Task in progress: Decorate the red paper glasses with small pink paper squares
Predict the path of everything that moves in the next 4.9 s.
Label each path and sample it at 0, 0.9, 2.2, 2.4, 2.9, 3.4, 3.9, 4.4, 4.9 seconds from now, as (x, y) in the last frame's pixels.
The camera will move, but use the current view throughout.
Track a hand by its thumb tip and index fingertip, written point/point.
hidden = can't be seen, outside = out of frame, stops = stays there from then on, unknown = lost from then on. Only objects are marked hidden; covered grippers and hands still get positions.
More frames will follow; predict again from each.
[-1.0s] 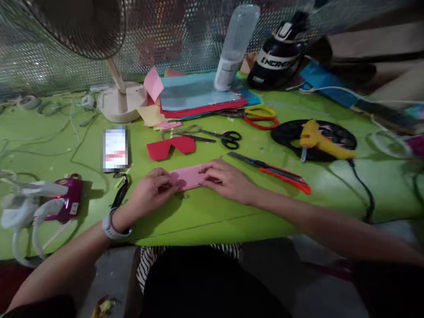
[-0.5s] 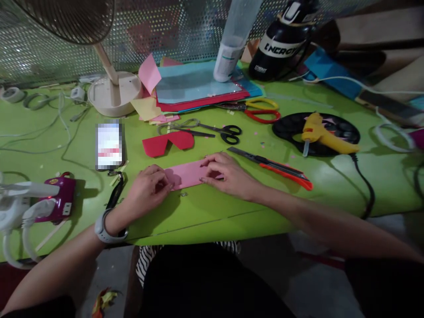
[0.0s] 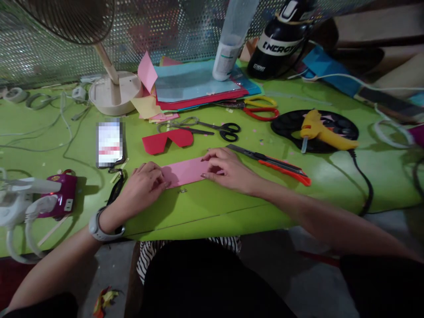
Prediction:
left hand: (166, 182)/(162, 186) (197, 215)/(195, 173) (195, 215)/(197, 174) (195, 215)/(197, 175) (184, 211)/(188, 173) (164, 222)/(159, 177) (218, 232)/(195, 177) (203, 227)/(186, 180) (198, 226)/(184, 178)
right hand: (203, 175)/(209, 177) (205, 175)/(209, 176) (193, 222)/(190, 178) (193, 223)/(193, 178) (205, 214)/(212, 176) (208, 213)/(213, 177) (207, 212)/(212, 177) (184, 223)/(190, 177) (178, 224)/(189, 178)

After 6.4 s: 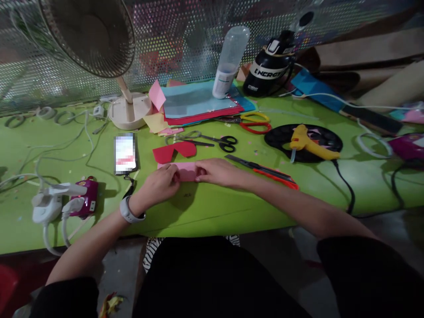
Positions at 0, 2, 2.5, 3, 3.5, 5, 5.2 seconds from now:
orange and black utility knife: (264, 171) (264, 171) (264, 171) (264, 171) (258, 165) (239, 173) (239, 175)
left hand: (177, 181)/(178, 179) (197, 182)/(184, 184) (172, 187)/(154, 195) (163, 189)/(145, 196) (191, 199)/(190, 171) unknown
right hand: (197, 179)/(197, 176) (198, 181)/(206, 174) (200, 182)/(211, 174) (227, 169)/(237, 164) (253, 171)/(254, 166) (242, 177)/(236, 171) (243, 179)/(232, 171)

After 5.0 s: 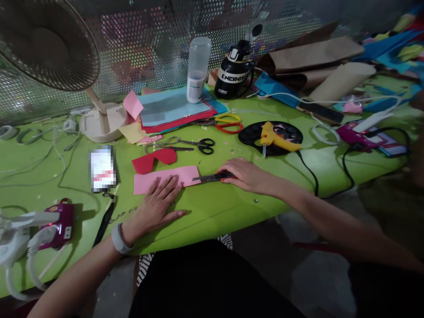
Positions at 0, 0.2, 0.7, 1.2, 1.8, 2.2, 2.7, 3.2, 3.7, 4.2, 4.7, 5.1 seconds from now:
orange and black utility knife: (219, 177) (219, 178) (217, 179) (216, 179) (218, 182) (214, 182) (212, 182) (213, 183) (211, 183) (212, 186) (210, 186) (214, 179)
right hand: (223, 180)/(217, 174) (224, 181)/(214, 174) (225, 183)/(212, 177) (228, 182)/(211, 178) (230, 187)/(214, 182) (224, 188)/(209, 182) (222, 187)/(207, 183) (225, 187)/(209, 183) (222, 188)/(207, 184) (222, 190)/(208, 186) (218, 190)/(205, 185) (228, 181)/(209, 179)

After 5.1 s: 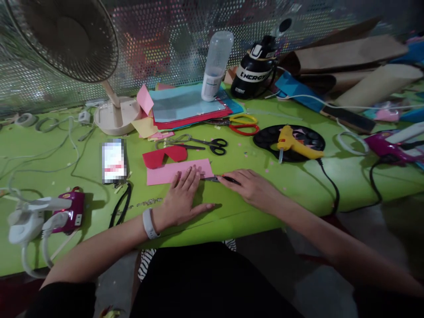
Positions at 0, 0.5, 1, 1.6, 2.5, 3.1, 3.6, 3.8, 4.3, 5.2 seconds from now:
orange and black utility knife: (225, 179) (218, 178) (214, 180) (216, 183) (208, 183) (200, 183) (204, 181) (203, 181) (197, 185) (190, 185)
left hand: (211, 208)/(202, 169) (200, 211)/(194, 172) (200, 212)/(193, 173) (192, 209)/(185, 170) unknown
right hand: (238, 183)/(218, 179) (229, 182)/(211, 179) (225, 185)/(208, 180) (231, 189)/(209, 183) (219, 188)/(201, 182) (210, 188)/(193, 182) (217, 185)/(198, 181) (216, 185)/(197, 181) (208, 188)/(191, 185) (199, 189)/(184, 185)

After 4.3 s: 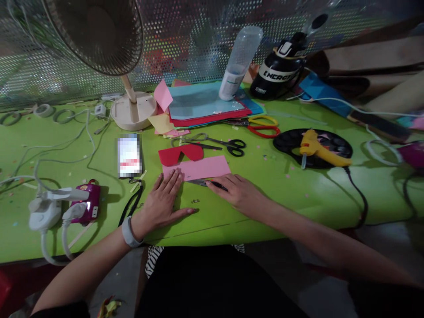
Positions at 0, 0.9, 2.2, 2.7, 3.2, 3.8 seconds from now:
orange and black utility knife: (213, 184) (206, 183) (193, 186) (192, 189) (239, 159) (249, 163)
left hand: (193, 213)/(186, 173) (182, 212)/(176, 173) (183, 214)/(175, 175) (180, 209)/(173, 172) (168, 188)/(166, 179) (165, 182)/(167, 180)
right hand: (225, 188)/(207, 183) (215, 189)/(199, 183) (201, 190)/(188, 186) (199, 196)/(185, 193) (246, 165)/(232, 159) (213, 168)/(212, 163)

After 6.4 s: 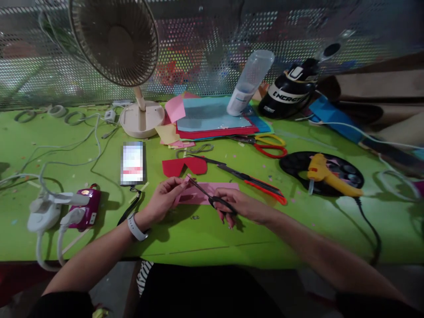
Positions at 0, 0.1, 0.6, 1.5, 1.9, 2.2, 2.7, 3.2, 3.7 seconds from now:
right hand: (209, 204)/(213, 205) (209, 207)/(214, 206) (210, 212)/(216, 208) (210, 205)/(218, 206) (211, 207)/(219, 208) (210, 210)/(219, 209) (209, 211)/(219, 209) (214, 205)/(222, 205) (214, 210)/(224, 207)

